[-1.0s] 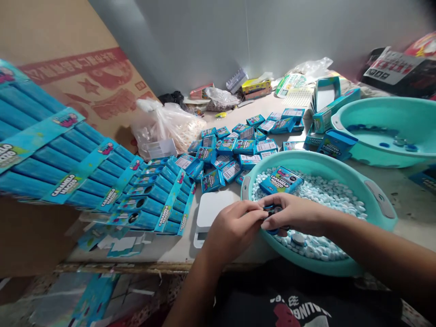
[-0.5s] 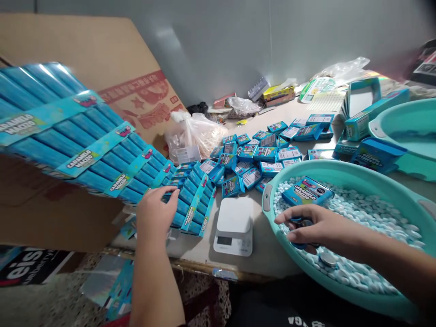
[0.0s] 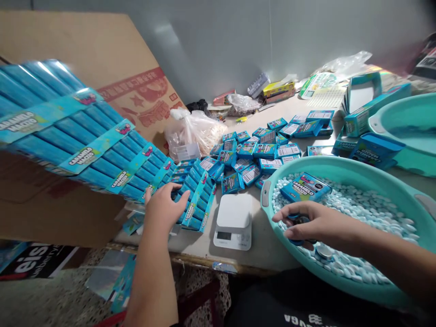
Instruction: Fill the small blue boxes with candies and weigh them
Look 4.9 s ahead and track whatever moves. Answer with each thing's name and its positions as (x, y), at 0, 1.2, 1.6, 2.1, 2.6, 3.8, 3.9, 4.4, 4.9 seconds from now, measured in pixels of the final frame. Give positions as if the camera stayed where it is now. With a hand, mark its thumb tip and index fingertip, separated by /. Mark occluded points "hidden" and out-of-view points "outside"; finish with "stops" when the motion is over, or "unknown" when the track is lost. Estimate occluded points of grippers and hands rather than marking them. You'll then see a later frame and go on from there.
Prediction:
handful of blue round caps: (297, 223) (303, 211) (302, 210) (302, 209) (303, 204) (303, 204) (304, 203) (305, 199) (309, 198)
blue round cap: (175, 194) (164, 202) (164, 204) (159, 209) (166, 210) stops
blue round cap: hidden hidden hidden hidden (216, 217) (235, 214) (235, 214) (237, 212) (165, 222)
left hand: (186, 193)/(182, 191) (168, 197)/(168, 194) (171, 197)/(173, 197) (170, 198)/(171, 200) (220, 212)/(223, 210) (183, 203)/(176, 195) (185, 206)/(174, 197) (241, 221)/(238, 208) (174, 212)/(175, 206)
right hand: (281, 237)/(274, 223) (276, 203)/(290, 208) (276, 203)/(288, 207) (280, 201)/(289, 207) (281, 203)/(290, 208) (282, 207)/(290, 214) (282, 205)/(291, 211) (283, 203)/(293, 209) (284, 201)/(296, 208)

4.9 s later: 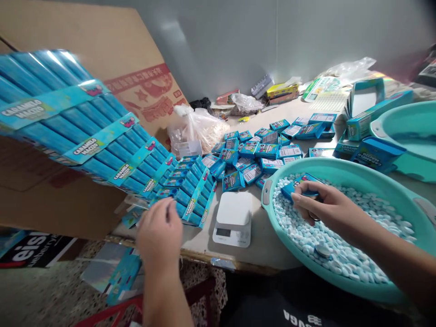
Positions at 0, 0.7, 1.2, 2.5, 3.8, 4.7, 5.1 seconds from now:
handful of blue round caps: (311, 195) (313, 196) outside (431, 209) outside outside outside
blue round cap: (168, 213) (162, 215) (230, 221) hidden hidden hidden hidden
blue cap with silver inside: (323, 252) (323, 252) (323, 252) (340, 234) hidden hidden hidden
left hand: (176, 205)/(177, 200) (174, 203)/(171, 210) (229, 217)/(230, 214) (329, 229)/(344, 232) unknown
right hand: (287, 197)/(298, 205) (290, 196)/(296, 204) (433, 177)/outside (413, 218)/(431, 200) outside (326, 229)/(310, 219) outside

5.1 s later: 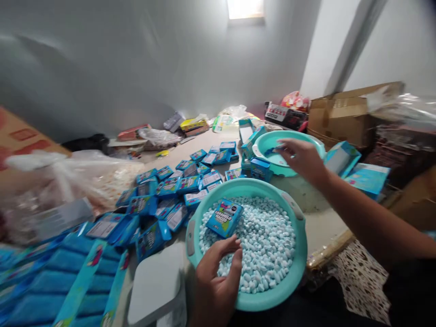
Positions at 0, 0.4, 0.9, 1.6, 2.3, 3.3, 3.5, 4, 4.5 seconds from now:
small blue candy box: (224, 217) (230, 214) (220, 205) (221, 206) (225, 207) (235, 212) stops
left hand: (236, 252)/(234, 240) (247, 224)/(225, 202) (238, 215)/(208, 193) (230, 213)/(220, 198) (228, 212)/(223, 200) (233, 223)/(230, 204) stops
right hand: (280, 151)/(274, 147) (258, 201)/(256, 201) (251, 268)/(242, 233) (236, 207)/(238, 215) (228, 209)/(226, 233) (245, 166)/(246, 173) (244, 168)/(245, 176) (244, 171)/(243, 179) (240, 175)/(238, 180)

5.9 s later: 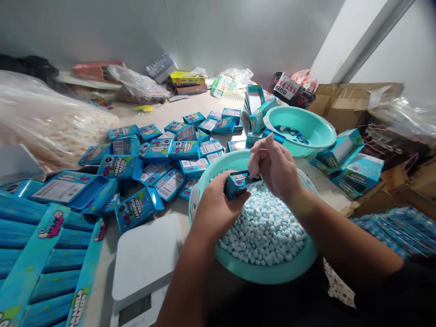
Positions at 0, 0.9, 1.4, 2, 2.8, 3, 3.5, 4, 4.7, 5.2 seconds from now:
small blue candy box: (240, 183) (223, 173) (233, 178) (231, 176) (240, 181) (240, 182) (238, 181) (234, 179) stops
left hand: (247, 192)/(243, 176) (235, 181)/(225, 171) (241, 185)/(234, 172) (237, 186)/(229, 172) (244, 191)/(241, 175) (244, 191)/(242, 176) (246, 189)/(241, 173) (244, 186)/(234, 171) stops
right hand: (278, 128)/(252, 152) (245, 181)/(248, 179) (255, 232)/(244, 197) (251, 189)/(250, 184) (250, 144)/(257, 143) (250, 146)/(259, 146) (262, 136)/(255, 151) (240, 173)/(245, 175) (246, 183)/(239, 181) (243, 174)/(242, 171)

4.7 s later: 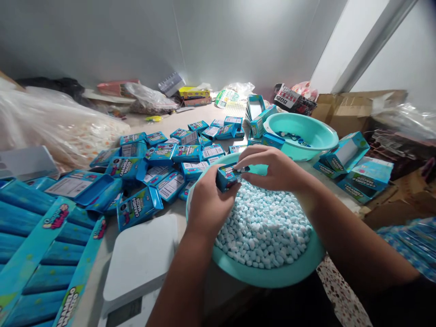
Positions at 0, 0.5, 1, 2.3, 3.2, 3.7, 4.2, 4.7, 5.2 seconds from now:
small blue candy box: (229, 176) (228, 175) (228, 173) (114, 243) stops
small blue candy box: (272, 141) (272, 141) (272, 141) (271, 144) (224, 165) (233, 170) (232, 170) (243, 180) (245, 182)
left hand: (238, 184)/(231, 172) (239, 183)/(230, 171) (240, 181)/(229, 167) (193, 243)/(185, 230) (235, 172)/(213, 162) (237, 177)/(229, 166) (233, 182)/(224, 167) (243, 191)/(241, 173) (244, 193)/(243, 174)
right hand: (242, 179)/(235, 177) (239, 170)/(239, 169) (243, 159)/(234, 170) (275, 148)/(263, 137) (237, 197)/(234, 180) (236, 187)/(233, 201) (239, 178)/(230, 199) (268, 137)/(267, 148) (272, 133)/(265, 141)

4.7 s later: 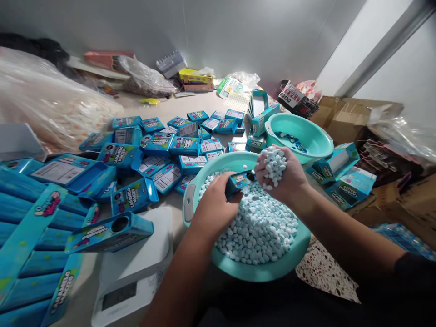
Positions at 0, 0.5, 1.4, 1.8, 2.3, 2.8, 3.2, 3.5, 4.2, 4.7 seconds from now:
small blue candy box: (240, 183) (242, 184) (236, 182) (233, 176) (230, 172) (236, 179) (239, 180) (238, 179) (237, 178) (228, 173)
left hand: (239, 192)/(239, 174) (240, 195)/(241, 176) (238, 191)/(237, 174) (232, 183)/(228, 169) (230, 183)/(224, 168) (233, 189)/(233, 172) (236, 192)/(237, 174) (234, 191)/(236, 172) (234, 188)/(232, 170) (226, 184)/(221, 167)
right hand: (270, 145)/(268, 154) (275, 141)/(266, 146) (260, 142)/(249, 157) (236, 188)/(229, 195) (236, 183)/(226, 196) (273, 135)/(270, 145) (269, 129)/(264, 142) (268, 136)/(261, 147) (254, 137)/(238, 149) (232, 161)/(229, 163)

